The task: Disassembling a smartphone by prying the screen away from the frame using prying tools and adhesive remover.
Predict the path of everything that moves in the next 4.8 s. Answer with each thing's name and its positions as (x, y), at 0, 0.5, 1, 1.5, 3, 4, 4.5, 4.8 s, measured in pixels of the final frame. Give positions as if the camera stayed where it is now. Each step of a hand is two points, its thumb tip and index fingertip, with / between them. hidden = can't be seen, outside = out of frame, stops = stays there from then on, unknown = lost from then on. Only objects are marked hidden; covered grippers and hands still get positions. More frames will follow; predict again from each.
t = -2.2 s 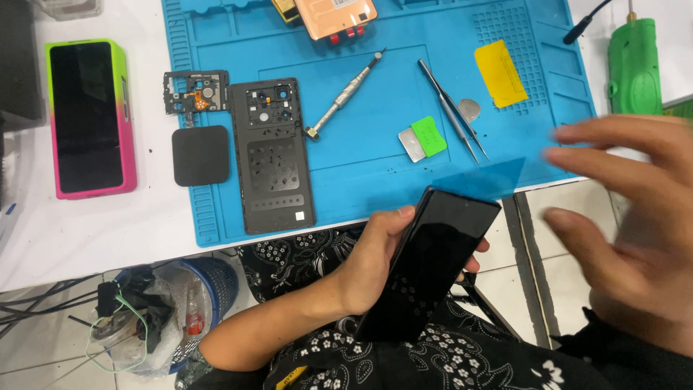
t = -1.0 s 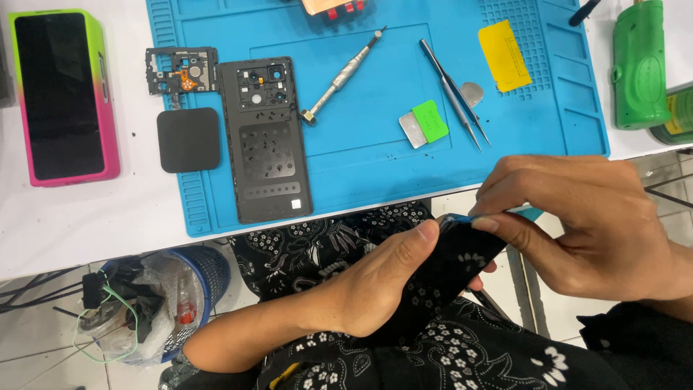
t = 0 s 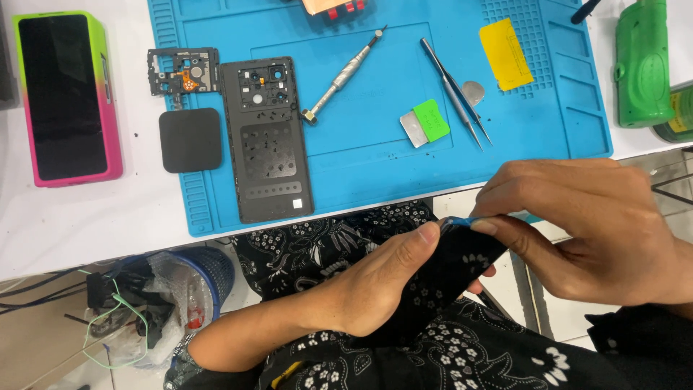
translucent blue plastic pry sheet: (500, 220) (506, 226) (494, 231) (495, 233) (508, 237) (471, 246) (467, 251) (475, 244)
left hand: (429, 220)/(490, 267) (433, 223)/(490, 277) (434, 229)/(490, 270) (430, 233)/(492, 271) (433, 237)/(490, 273) (432, 244)/(495, 271) stops
right hand: (474, 222)/(485, 224) (478, 235)/(486, 229) (478, 235)/(487, 237) (475, 237)/(486, 240) (492, 246)/(482, 233) (479, 249)/(491, 250) (483, 253)/(490, 251) (478, 249)/(485, 247)

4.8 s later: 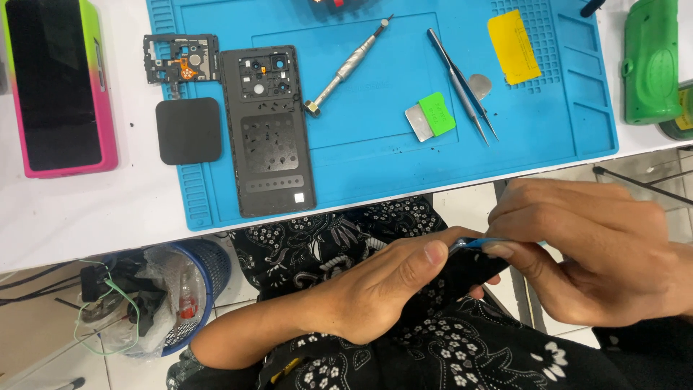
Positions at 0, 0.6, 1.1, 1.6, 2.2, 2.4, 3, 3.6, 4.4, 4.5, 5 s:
black smartphone: (448, 280) (446, 280) (452, 282) (451, 283) (446, 277) (436, 257) (364, 205) (354, 223) (390, 283) (382, 265) (213, 254)
translucent blue plastic pry sheet: (494, 242) (487, 243) (483, 251) (487, 254) (492, 243) (582, 172) (533, 78) stops
left hand: (438, 239)/(499, 269) (440, 239)/(496, 274) (447, 244)/(503, 277) (445, 249)/(493, 282) (444, 238)/(490, 273) (414, 222)/(480, 247) (293, 159)/(389, 122) (183, 380)/(217, 91) (391, 199)/(433, 234) (362, 183)/(425, 207) (105, 216)/(233, 174)
right hand: (488, 246)/(494, 244) (490, 244)/(496, 234) (495, 250)/(499, 252) (488, 256)/(497, 254) (493, 244)/(494, 240) (596, 169)/(586, 158) (560, 72)/(602, 19) (428, 263)/(400, 140) (490, 262)/(398, 230) (468, 226)/(374, 189) (212, 71)/(231, 55)

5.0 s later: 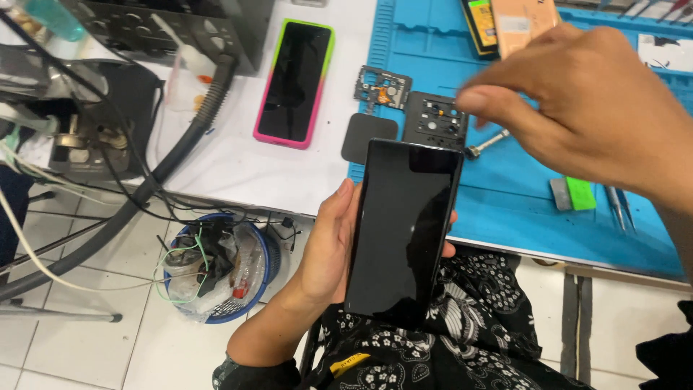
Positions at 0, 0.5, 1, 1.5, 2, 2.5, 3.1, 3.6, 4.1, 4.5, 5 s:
black smartphone: (401, 230) (290, 231) (288, 220) (305, 219) (304, 217) (313, 145) (389, 150) (398, 147) (399, 148) (402, 147) (404, 136)
small metal razor blade: hidden hidden hidden outside outside (473, 17) (522, 227) (519, 220) (517, 221) (509, 216) (508, 211)
left hand: (350, 175)/(431, 177) (234, 190)/(311, 171) (237, 183)/(312, 168) (257, 183)/(335, 167) (253, 178)/(330, 164) (240, 123)/(317, 85) (305, 137)/(408, 103) (317, 144)/(424, 111) (322, 147)/(432, 118) (327, 155)/(441, 118) (331, 137)/(447, 106)
right hand: (464, 104)/(462, 97) outside outside outside outside (507, 41)/(546, 34) (526, 247)/(520, 227) (522, 236)/(526, 237) (519, 238)/(529, 232) (510, 224)/(527, 226) (508, 228)/(519, 224)

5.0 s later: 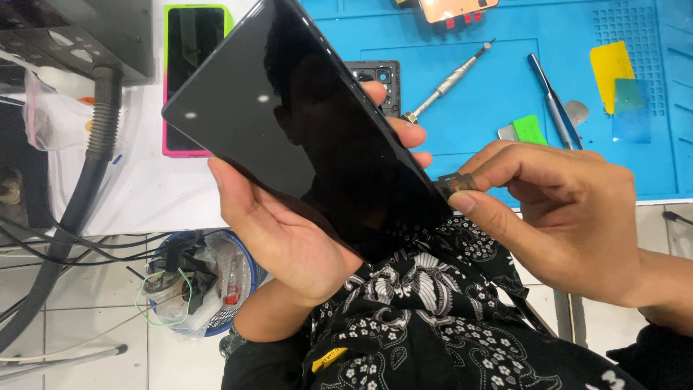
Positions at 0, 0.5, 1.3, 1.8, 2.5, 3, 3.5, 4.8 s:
black smartphone: (306, 130) (316, 128) (317, 122) (319, 124) (314, 134) (317, 129) (329, 125) (324, 130)
small metal razor blade: (455, 185) (459, 187) (455, 180) (487, 181) (472, 194) (462, 191) (462, 188) (466, 192)
left hand: (216, 152)/(349, 81) (229, 153)/(358, 79) (226, 137)/(363, 70) (227, 130)/(352, 70) (222, 150)/(365, 83) (232, 147)/(373, 80) (241, 137)/(387, 78) (235, 144)/(367, 81)
right hand: (458, 204)/(469, 197) (457, 197)/(470, 202) (458, 199)/(462, 196) (476, 199)/(482, 196) (463, 204)/(492, 210) (461, 207)/(481, 203) (462, 204)/(479, 205) (460, 208)/(468, 201)

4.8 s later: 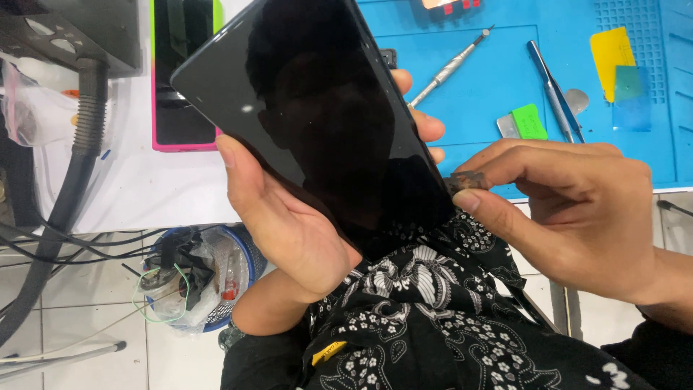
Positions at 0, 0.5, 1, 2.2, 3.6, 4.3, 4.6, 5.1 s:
black smartphone: (316, 119) (304, 122) (299, 136) (264, 202) (256, 225) (263, 204) stops
small metal razor blade: (466, 183) (501, 199) (470, 211) (459, 213) (460, 218) (464, 215) stops
left hand: (223, 135)/(361, 66) (207, 110)/(326, 66) (213, 144)/(301, 84) (194, 249)/(297, 162) (194, 272)/(220, 181) (196, 245)/(246, 158) (195, 245)/(238, 158) (195, 246)/(217, 158)
right hand: (459, 200)/(468, 192) (504, 212)/(492, 197) (475, 216)/(471, 205) (468, 212)/(466, 210) (467, 220)/(462, 213) (467, 219)/(455, 220) stops

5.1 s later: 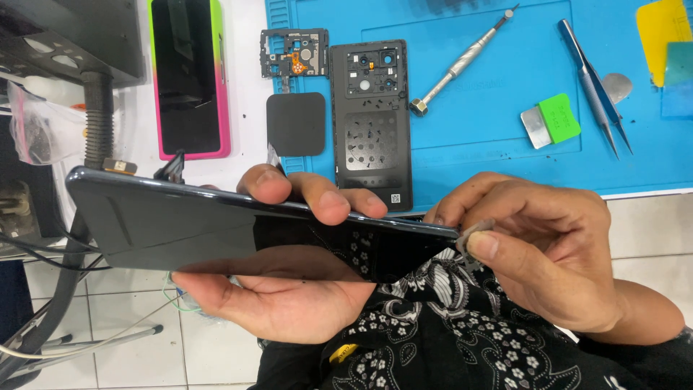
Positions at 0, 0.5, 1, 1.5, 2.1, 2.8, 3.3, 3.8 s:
black smartphone: (254, 231) (257, 228) (278, 199) (271, 216) (275, 210) (288, 207) (301, 203) (300, 204)
small metal razor blade: (472, 234) (475, 233) (472, 230) (460, 218) (457, 215) (456, 215) (450, 214) (436, 206)
left hand: (188, 275)/(205, 185) (184, 267)/(224, 181) (192, 238)/(262, 167) (187, 261)/(287, 180) (194, 258)/(286, 171) (208, 258)/(301, 164) (221, 250)/(310, 161) (227, 255)/(331, 163)
right hand: (476, 239)/(462, 241) (478, 239)/(466, 240) (490, 224)/(476, 209) (471, 231)/(472, 201) (464, 229)/(466, 193) (464, 223)/(469, 215) (459, 216)/(465, 216) (442, 212)/(449, 206)

